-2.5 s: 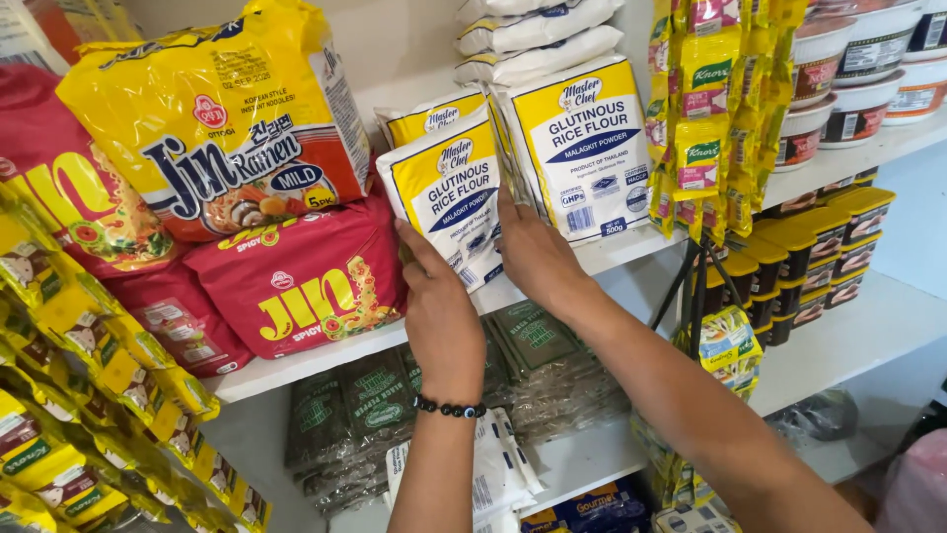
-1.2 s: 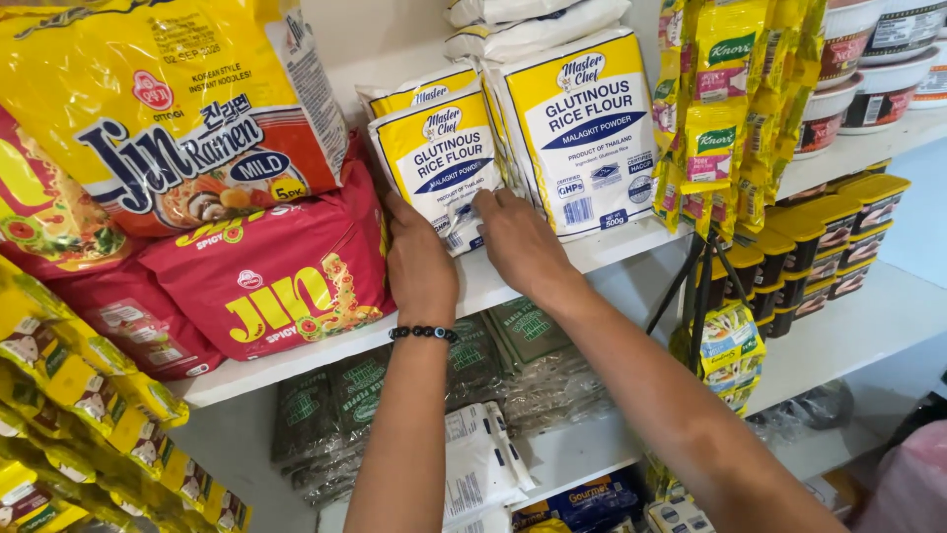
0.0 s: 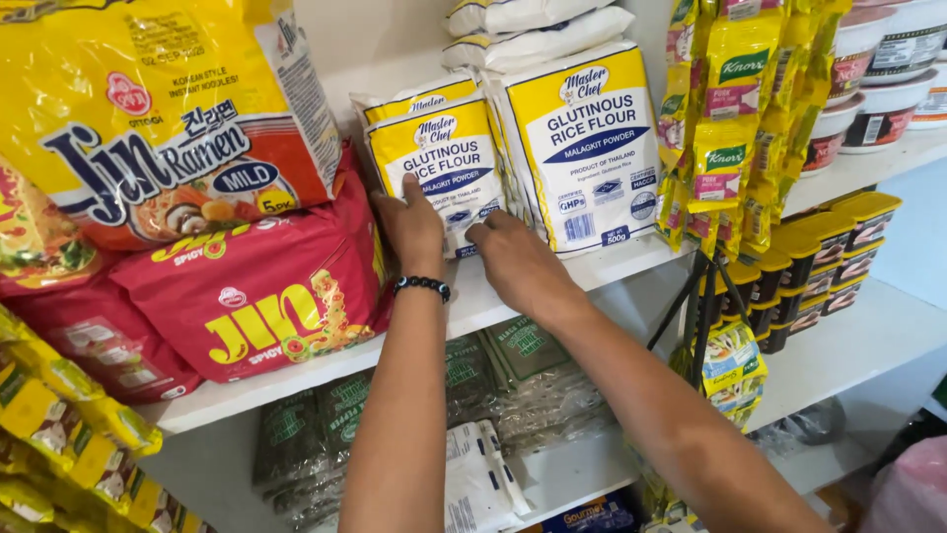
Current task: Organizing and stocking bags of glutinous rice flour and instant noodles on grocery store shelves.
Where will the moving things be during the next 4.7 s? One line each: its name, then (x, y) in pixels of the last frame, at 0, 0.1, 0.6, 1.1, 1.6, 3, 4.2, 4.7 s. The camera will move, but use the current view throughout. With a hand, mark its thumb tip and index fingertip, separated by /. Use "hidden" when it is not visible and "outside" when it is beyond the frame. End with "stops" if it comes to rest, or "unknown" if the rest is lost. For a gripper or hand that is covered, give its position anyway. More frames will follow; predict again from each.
left hand: (408, 175)/(384, 189) (405, 174)/(380, 188) (394, 168)/(377, 177) (399, 168)/(378, 166) (395, 170)/(389, 169) (371, 126)/(360, 124) (390, 166)/(398, 157) (376, 165)/(406, 144)
right hand: (493, 250)/(475, 237) (490, 248)/(472, 228) (476, 243)/(473, 227) (483, 252)/(467, 241) (474, 229)/(455, 205) (473, 249)/(449, 196) (456, 260)/(425, 246) (454, 263)/(421, 251)

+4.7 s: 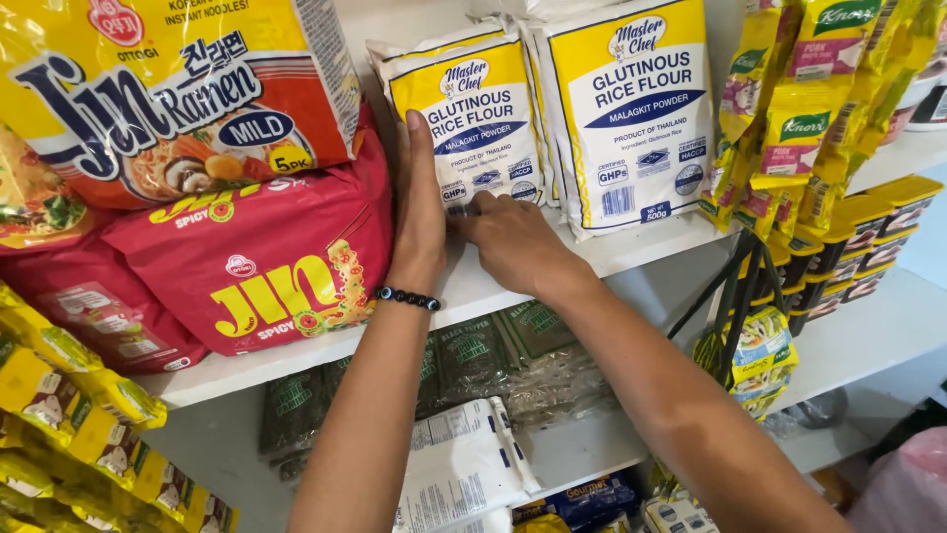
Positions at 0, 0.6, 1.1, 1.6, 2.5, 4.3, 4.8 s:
left hand: (406, 118)/(437, 96) (413, 122)/(435, 101) (438, 100)/(390, 92) (432, 114)/(372, 70) (473, 142)/(409, 88) unknown
right hand: (484, 238)/(447, 222) (485, 235)/(454, 225) (498, 222)/(495, 207) (489, 221)/(497, 204) (501, 215)/(507, 201) (499, 216)/(515, 184) (498, 252)/(494, 221)

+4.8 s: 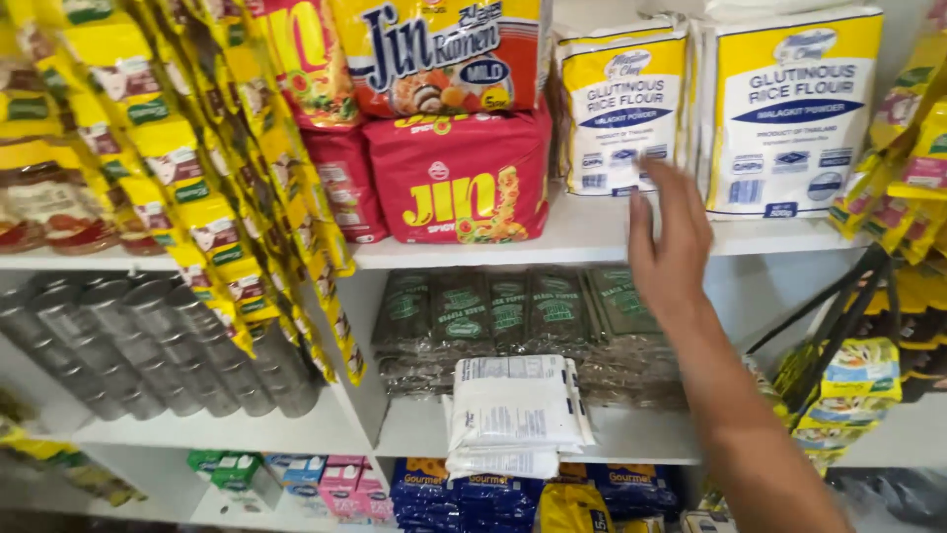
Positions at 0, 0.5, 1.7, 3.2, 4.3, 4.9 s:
yellow and white glutinous rice flour bag: (512, 403) (509, 415) (527, 407) (660, 159) (611, 130) (621, 121)
right hand: (628, 201)/(632, 175) (548, 465)/(535, 402) (602, 419)/(589, 414) (755, 173)/(793, 119) (682, 200)/(689, 158) (681, 205)/(683, 178)

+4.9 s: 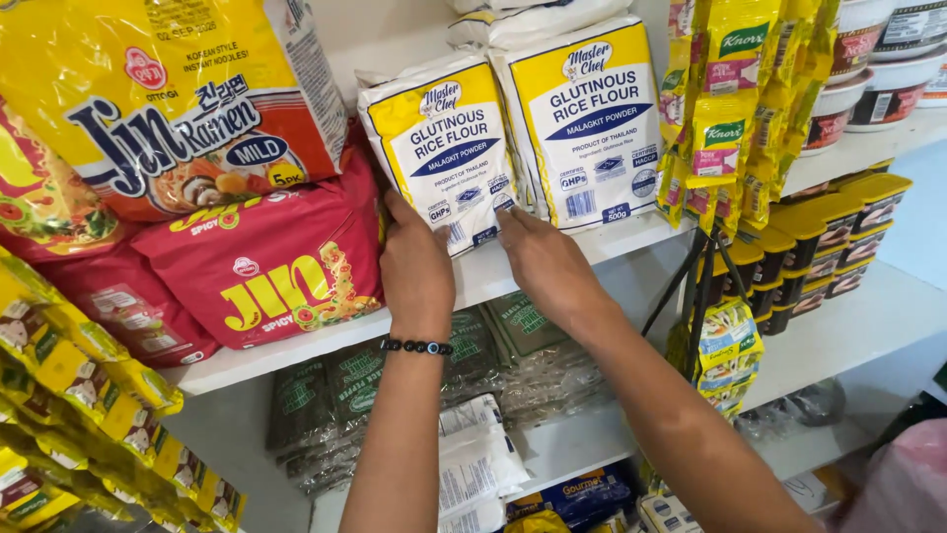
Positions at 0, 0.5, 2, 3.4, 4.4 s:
left hand: (442, 232)/(386, 192) (438, 223)/(391, 180) (433, 237)/(374, 174) (429, 237)/(377, 177) (429, 241)/(382, 176)
right hand: (506, 240)/(502, 213) (505, 237)/(503, 214) (359, 110)/(355, 78) (492, 241)/(488, 234) (474, 247)/(451, 234)

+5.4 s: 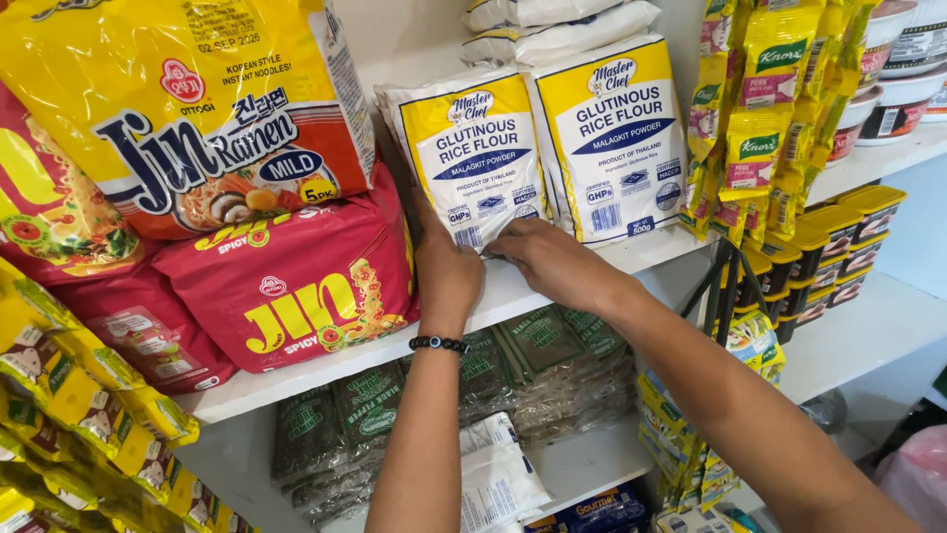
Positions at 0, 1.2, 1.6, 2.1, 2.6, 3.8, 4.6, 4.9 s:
yellow and white glutinous rice flour bag: (485, 474) (485, 474) (456, 489) (460, 487) (465, 493) (474, 494) (473, 479) (471, 500)
left hand: (459, 248)/(411, 187) (491, 416)/(480, 375) outside/(477, 521) outside/(468, 516) outside/(464, 495) outside/(467, 491) (465, 528)/(446, 507) outside/(442, 508)
right hand: (514, 260)/(488, 250) (537, 314)/(530, 299) (528, 509)/(515, 489) (529, 514)/(513, 488) (525, 532)/(520, 496) (536, 518)/(534, 480) outside/(538, 492) outside/(558, 488)

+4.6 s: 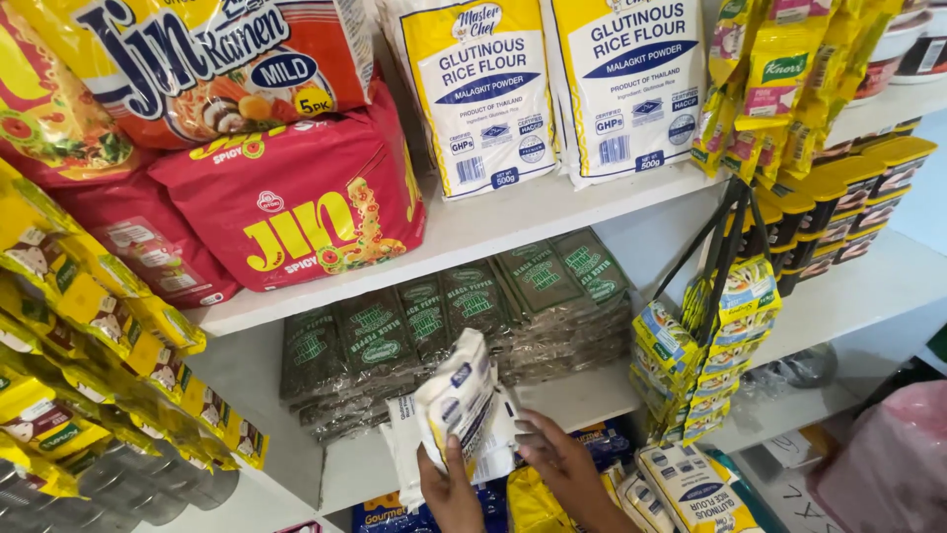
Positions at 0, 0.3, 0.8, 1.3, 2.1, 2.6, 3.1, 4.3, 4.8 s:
yellow and white glutinous rice flour bag: (462, 400) (458, 418) (493, 408) (534, 435) (546, 444) (494, 322) (501, 115) (501, 107) (506, 95)
left hand: (453, 442)/(436, 425) (441, 447)/(433, 426) (460, 445)/(457, 420) (458, 454)/(442, 434) (515, 468)/(503, 435) (476, 391)/(451, 350) (468, 189)/(445, 167) (458, 145)/(440, 129) (469, 135)/(413, 104)
right hand: (525, 451)/(521, 415) (521, 463)/(541, 413) (540, 462)/(538, 430) (599, 413)/(586, 403) (589, 409)/(587, 379) (592, 366)/(594, 315) (587, 199)/(596, 153) (583, 211)/(557, 162) (550, 196)/(549, 161)

